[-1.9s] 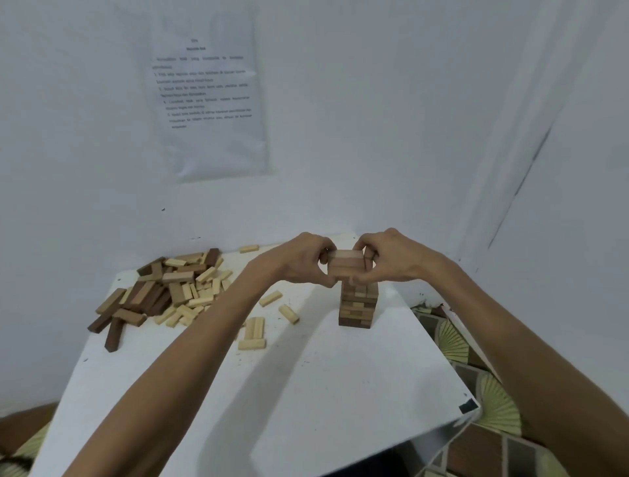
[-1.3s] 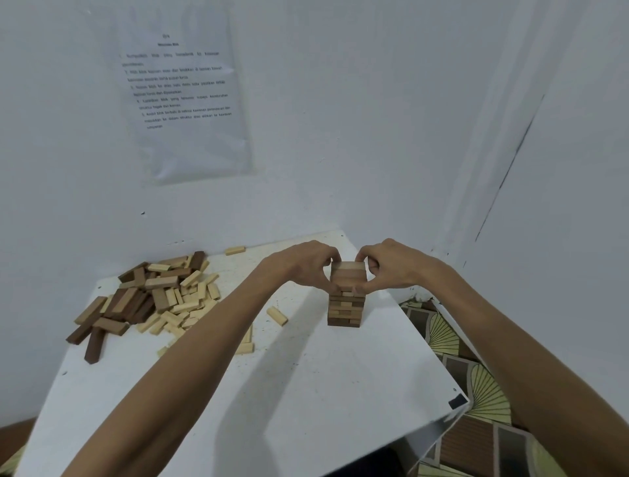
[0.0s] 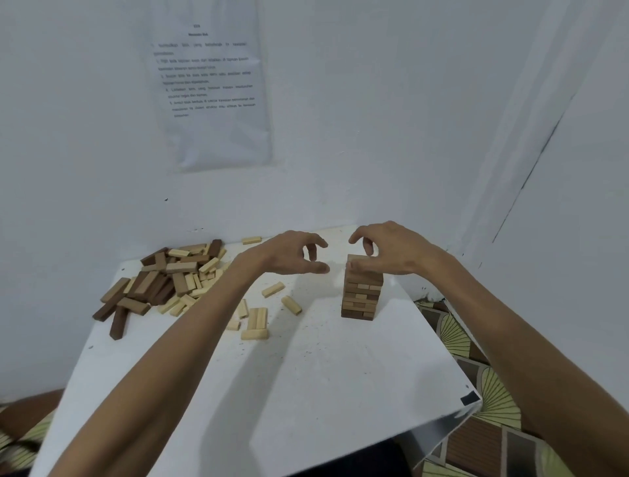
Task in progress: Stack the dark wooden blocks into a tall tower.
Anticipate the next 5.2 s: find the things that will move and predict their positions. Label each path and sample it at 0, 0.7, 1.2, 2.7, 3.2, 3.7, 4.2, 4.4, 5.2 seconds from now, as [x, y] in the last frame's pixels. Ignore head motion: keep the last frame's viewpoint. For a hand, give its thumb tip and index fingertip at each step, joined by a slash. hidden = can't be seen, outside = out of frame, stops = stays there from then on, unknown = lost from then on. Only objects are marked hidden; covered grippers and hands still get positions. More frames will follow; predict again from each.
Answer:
dark brown wooden block: hidden hidden hidden [237, 283] [261, 372] [256, 368] [251, 369] [256, 368] [257, 372]
tan wooden block: [181, 268] [181, 268] [181, 268] [227, 292] [254, 386] [256, 382] [263, 378] [271, 374] [270, 368]
left hand: [330, 268]/[326, 245] [187, 286]/[187, 276] [177, 286]/[179, 285] [191, 312]/[187, 296] [229, 377]/[230, 351] [249, 389]/[242, 346] [247, 407]/[238, 338] [250, 398]/[245, 338] [260, 395]/[252, 353]
right hand: [349, 261]/[352, 241] [225, 279]/[225, 269] [196, 265]/[201, 261] [232, 301]/[235, 260] [263, 393]/[254, 336] [262, 386]/[258, 343] [272, 368]/[262, 344] [277, 373]/[265, 344] [265, 393]/[259, 354]

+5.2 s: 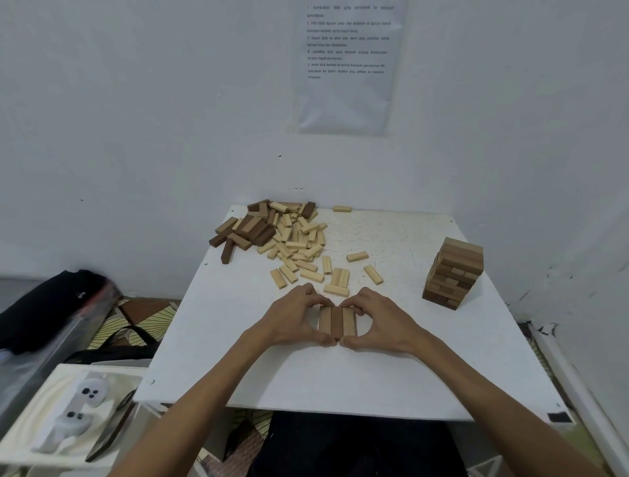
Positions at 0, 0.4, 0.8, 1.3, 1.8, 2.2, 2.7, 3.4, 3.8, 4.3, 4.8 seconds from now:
tan wooden block: [325, 321] [334, 281] [371, 238] [440, 232] [451, 241] [452, 243] stops
dark brown wooden block: [337, 322] [346, 283] [383, 241] [453, 236] [464, 245] stops
tan wooden block: [349, 322] [358, 283] [397, 241] [469, 237] [479, 246] [481, 249] stops
left hand: [336, 341]/[333, 305] [343, 302]/[343, 270] [381, 257]/[382, 229] [449, 251]/[450, 224] [464, 258]/[461, 235] [463, 259]/[462, 238] [464, 261]/[464, 241] [413, 239]/[410, 214] [347, 225]/[347, 216] [287, 222]/[287, 217] [271, 228]/[258, 229]
right hand: [341, 342]/[340, 307] [351, 301]/[349, 269] [387, 257]/[388, 228] [459, 252]/[460, 225] [468, 260]/[470, 235] [469, 263]/[473, 238] [471, 264]/[473, 238] [444, 223]/[444, 213] [371, 223]/[370, 212] [321, 222]/[320, 217] [307, 221]/[306, 214]

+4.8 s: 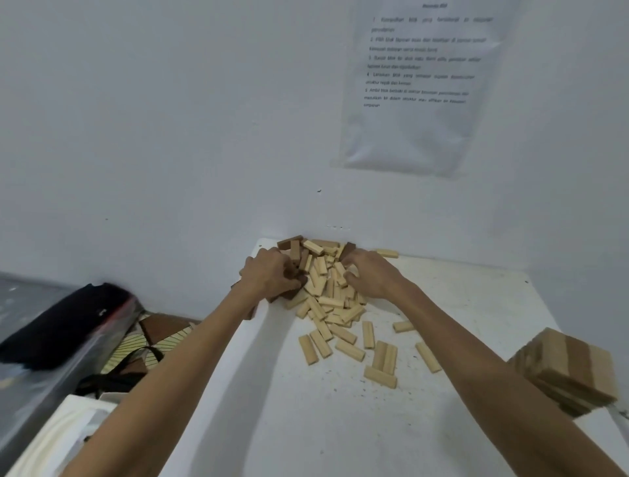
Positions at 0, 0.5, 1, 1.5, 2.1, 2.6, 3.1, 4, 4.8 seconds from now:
dark brown wooden block: [347, 252] [345, 260] [348, 263] [351, 273] [375, 394] [375, 435] [356, 431] [339, 410] [339, 410]
dark brown wooden block: hidden [304, 280] [311, 275] [318, 279] [340, 393] [353, 421] [345, 423] [335, 401] [338, 400]
dark brown wooden block: hidden hidden hidden [315, 271] [336, 381] [346, 406] [333, 393] [333, 387] [337, 387]
left hand: [303, 279]/[287, 277] [307, 284]/[305, 272] [311, 283]/[307, 256] [322, 286]/[317, 244] [346, 398]/[339, 352] [355, 405]/[347, 373] [331, 376]/[331, 364] [333, 431]/[321, 383] [331, 424]/[319, 386]
right hand: [347, 273]/[345, 262] [356, 266]/[342, 258] [359, 267]/[343, 256] [361, 276]/[351, 245] [383, 402]/[375, 346] [383, 440]/[374, 385] [360, 433]/[353, 376] [347, 422]/[341, 368] [345, 428]/[342, 372]

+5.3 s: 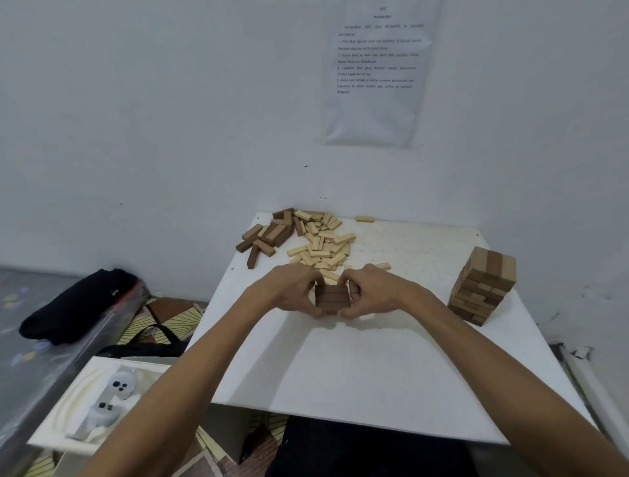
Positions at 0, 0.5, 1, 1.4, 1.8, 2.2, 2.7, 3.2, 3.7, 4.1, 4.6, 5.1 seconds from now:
dark brown wooden block: [333, 306] [400, 251] [472, 243] [498, 255] [496, 263] stops
dark brown wooden block: [332, 297] [399, 243] [473, 235] [500, 247] [498, 254] stops
dark brown wooden block: [332, 289] [400, 235] [474, 228] [500, 241] [499, 247] stops
left hand: [326, 313]/[321, 288] [387, 258]/[385, 239] [459, 250]/[457, 231] [485, 262]/[483, 242] [482, 268]/[482, 247] [481, 270]/[482, 249] [479, 271]/[482, 252] [472, 263]/[473, 228] [419, 235]/[418, 226] [341, 237]/[338, 229] [254, 250]/[248, 241] [252, 257]/[249, 252]
right hand: [339, 314]/[341, 288] [406, 261]/[408, 239] [476, 253]/[482, 233] [501, 267]/[509, 246] [500, 273]/[508, 251] [498, 275]/[507, 254] [498, 277]/[506, 256] [493, 256]/[505, 231] [461, 210]/[466, 219] [377, 232]/[381, 225] [290, 245]/[289, 235] [272, 258]/[275, 258]

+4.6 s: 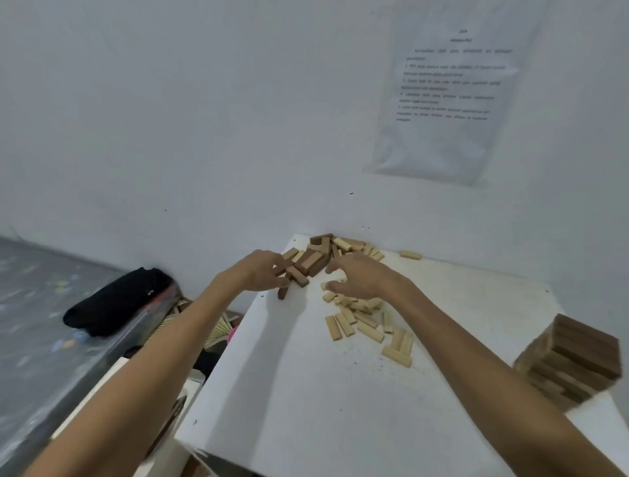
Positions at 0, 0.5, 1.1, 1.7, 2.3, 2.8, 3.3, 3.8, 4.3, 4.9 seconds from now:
medium brown wooden block: [297, 275] [297, 276] [306, 285] [347, 360] [368, 401] [365, 399] [362, 394] [373, 393] stops
dark brown wooden block: [283, 291] [282, 279] [287, 279] [317, 356] [352, 386] [353, 388] [344, 386] [358, 402] [356, 396] [360, 394]
dark brown wooden block: [282, 269] [282, 267] [284, 277] [310, 350] [353, 372] [353, 374] [350, 371] [345, 389] [341, 391] [346, 388]
left hand: [288, 282]/[282, 270] [285, 287]/[282, 281] [290, 281]/[275, 270] [320, 365]/[310, 338] [354, 377]/[347, 375] [351, 379]/[349, 371] [354, 412]/[343, 361] [346, 428]/[338, 359] [351, 429]/[348, 361] [358, 418]/[355, 370]
right hand: [327, 284]/[327, 270] [306, 292]/[308, 291] [314, 289]/[315, 276] [354, 370]/[351, 334] [381, 411]/[369, 399] [367, 404]/[371, 387] [359, 403]/[367, 372] [369, 431]/[371, 359] [361, 428]/[362, 366] [363, 419]/[363, 370]

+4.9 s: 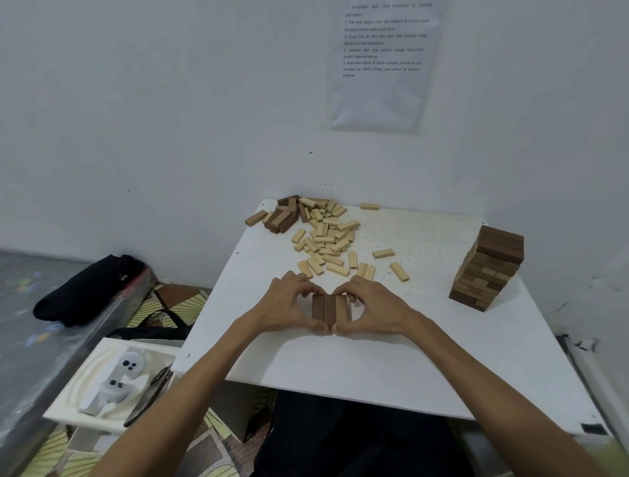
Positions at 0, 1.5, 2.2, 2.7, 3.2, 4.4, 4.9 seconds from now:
medium brown wooden block: [342, 311] [521, 232] [524, 240] [522, 242] [521, 241] [521, 241] hidden
dark brown wooden block: [330, 311] [505, 229] [507, 237] [505, 239] [505, 238] [505, 238] hidden
dark brown wooden block: [318, 310] [489, 225] [492, 232] [490, 235] [489, 234] [489, 234] hidden
left hand: [330, 327]/[325, 296] [502, 241]/[498, 219] [504, 250]/[501, 228] [497, 252]/[497, 228] [480, 250]/[483, 216] [285, 226]/[286, 224] [257, 221]/[255, 215]
right hand: [334, 328]/[332, 295] [505, 245]/[510, 219] [510, 253]/[513, 226] [508, 255]/[513, 228] [530, 249]/[521, 223] [321, 226]/[317, 217] [295, 227]/[289, 217]

